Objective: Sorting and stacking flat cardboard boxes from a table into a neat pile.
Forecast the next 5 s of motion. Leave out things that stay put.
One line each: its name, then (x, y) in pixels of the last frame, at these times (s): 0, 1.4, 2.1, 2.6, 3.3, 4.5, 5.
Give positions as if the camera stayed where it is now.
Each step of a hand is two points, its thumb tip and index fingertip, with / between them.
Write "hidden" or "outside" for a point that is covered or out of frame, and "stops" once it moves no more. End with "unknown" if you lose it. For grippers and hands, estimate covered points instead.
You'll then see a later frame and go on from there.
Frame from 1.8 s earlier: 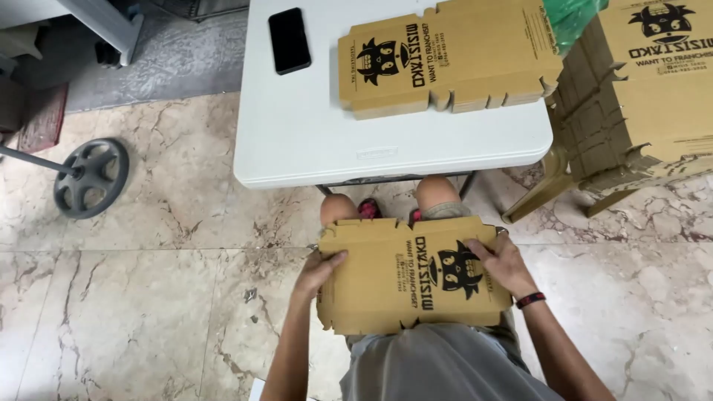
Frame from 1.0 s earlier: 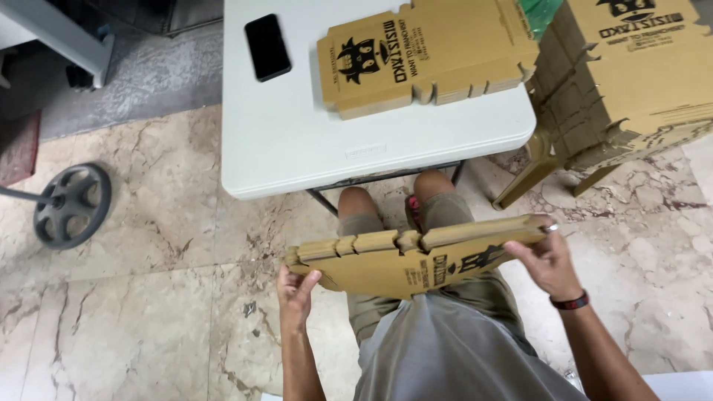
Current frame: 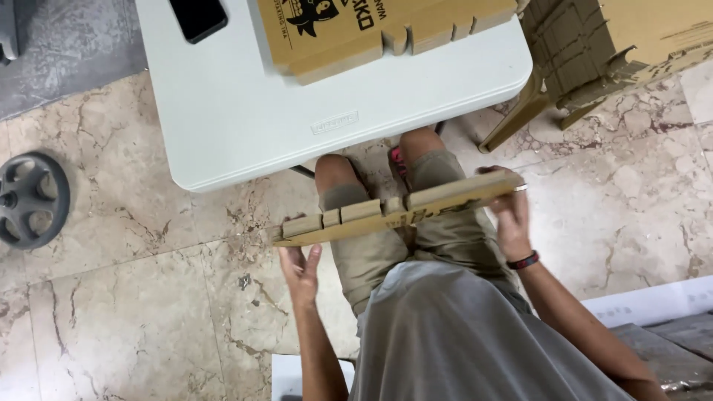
bundle of flat printed cardboard boxes: (399, 212) outside outside outside stops
left hand: (320, 252)/(281, 230) outside outside (239, 94)/(219, 84) (657, 47)/(617, 7) (627, 95)/(622, 12) (578, 96)/(584, 87)
right hand: (493, 200)/(495, 169) outside outside outside outside outside outside

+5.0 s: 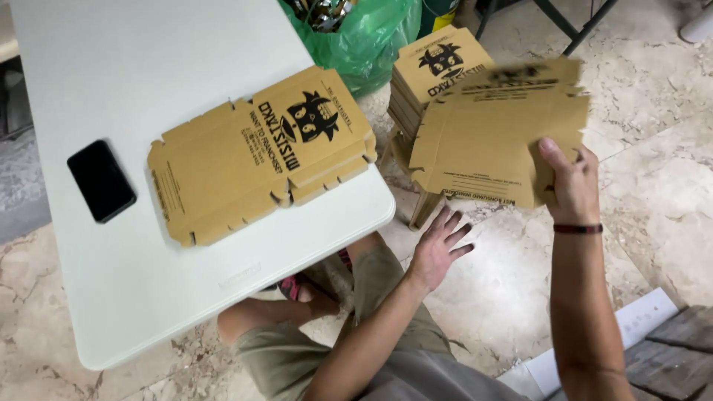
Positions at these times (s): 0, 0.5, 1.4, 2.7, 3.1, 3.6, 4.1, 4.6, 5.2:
bundle of flat printed cardboard boxes: (501, 134) (454, 345) (318, 356) outside (306, 377) (324, 370) (305, 398) outside outside
left hand: (440, 220)/(449, 204) (484, 292)/(469, 322) outside/(253, 377) outside (257, 394)/(263, 374) (257, 395)/(263, 381) (204, 397)/(181, 386) outside/(267, 400) (232, 385)/outside
right hand: (539, 143)/(546, 147) (531, 368)/(508, 303) (404, 302)/(402, 281) unknown

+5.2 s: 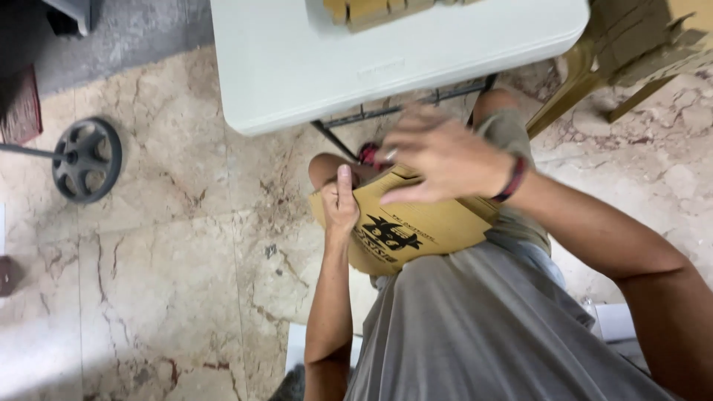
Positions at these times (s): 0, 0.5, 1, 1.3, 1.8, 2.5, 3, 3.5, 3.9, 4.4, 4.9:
bundle of flat printed cardboard boxes: (403, 221) (408, 232) (412, 237) (409, 230) (410, 233) (409, 230) (406, 228) stops
left hand: (344, 176)/(354, 207) (326, 199)/(347, 224) (325, 205)/(346, 230) (327, 204)/(347, 229) (327, 204)/(347, 228) (330, 203)/(350, 228) stops
right hand: (381, 200)/(393, 166) (460, 225)/(445, 224) (459, 226)/(442, 224) (445, 205)/(418, 192) (442, 231)/(423, 215) (447, 224)/(421, 209) (442, 229)/(421, 206) (437, 212)/(415, 203) (436, 233)/(414, 205) (435, 226)/(415, 202) (435, 211)/(411, 189)

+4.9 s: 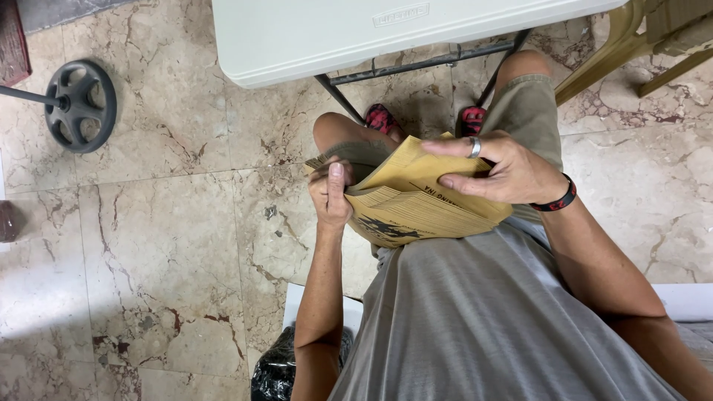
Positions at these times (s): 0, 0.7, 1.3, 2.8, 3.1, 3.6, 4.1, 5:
bundle of flat printed cardboard boxes: (410, 198) (410, 196) (410, 196) (403, 193) stops
right hand: (446, 184)/(422, 157) (441, 206)/(420, 171) (445, 186)/(422, 162) (434, 187)/(410, 160) (429, 209)/(409, 158) (430, 201)/(410, 156) (428, 168)/(408, 165) (423, 200)/(405, 167)

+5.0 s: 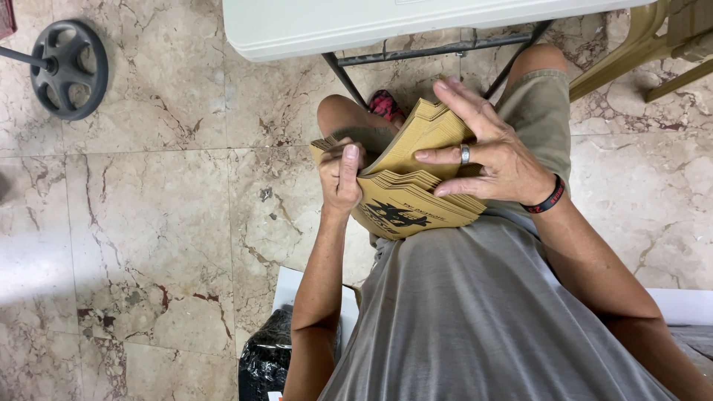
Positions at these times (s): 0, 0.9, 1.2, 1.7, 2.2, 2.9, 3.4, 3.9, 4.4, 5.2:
bundle of flat printed cardboard boxes: (405, 178) (404, 177) (404, 176) (418, 151) (418, 157) (505, 150) (433, 128) (433, 128) (433, 128) (442, 144)
thin batch of flat printed cardboard boxes: hidden hidden hidden hidden hidden (417, 75) outside outside outside outside
left hand: (353, 148)/(354, 182) (351, 148)/(353, 180) (351, 148)/(354, 180) (417, 67)/(405, 109) (495, 60)/(478, 76) outside outside unknown
right hand: (434, 191)/(420, 155) (427, 195)/(417, 157) (431, 188)/(419, 158) (474, 126)/(473, 118) (492, 140)/(498, 135) (561, 107)/(507, 116) outside outside outside (524, 109)/(519, 112)

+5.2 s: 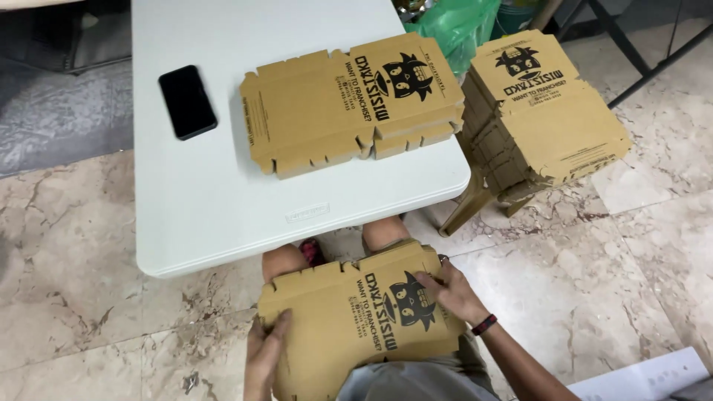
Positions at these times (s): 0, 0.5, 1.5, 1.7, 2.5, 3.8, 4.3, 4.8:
bundle of flat printed cardboard boxes: (359, 317) (379, 311) (350, 160) (343, 151) (331, 82) (361, 87) (358, 89) (359, 94)
left hand: (285, 312)/(274, 304) (280, 348)/(262, 317) (227, 190)/(215, 187) (226, 172)/(191, 146) (201, 147)/(172, 106) (283, 180)/(253, 144) (288, 176)/(259, 156) (265, 207)/(216, 164)
right hand: (413, 274)/(414, 272) (470, 291)/(470, 269) (482, 139)/(474, 134) (468, 145)/(463, 129) (474, 58)/(466, 32) (463, 111)/(478, 103) (468, 110)/(486, 109) (503, 130)/(501, 124)

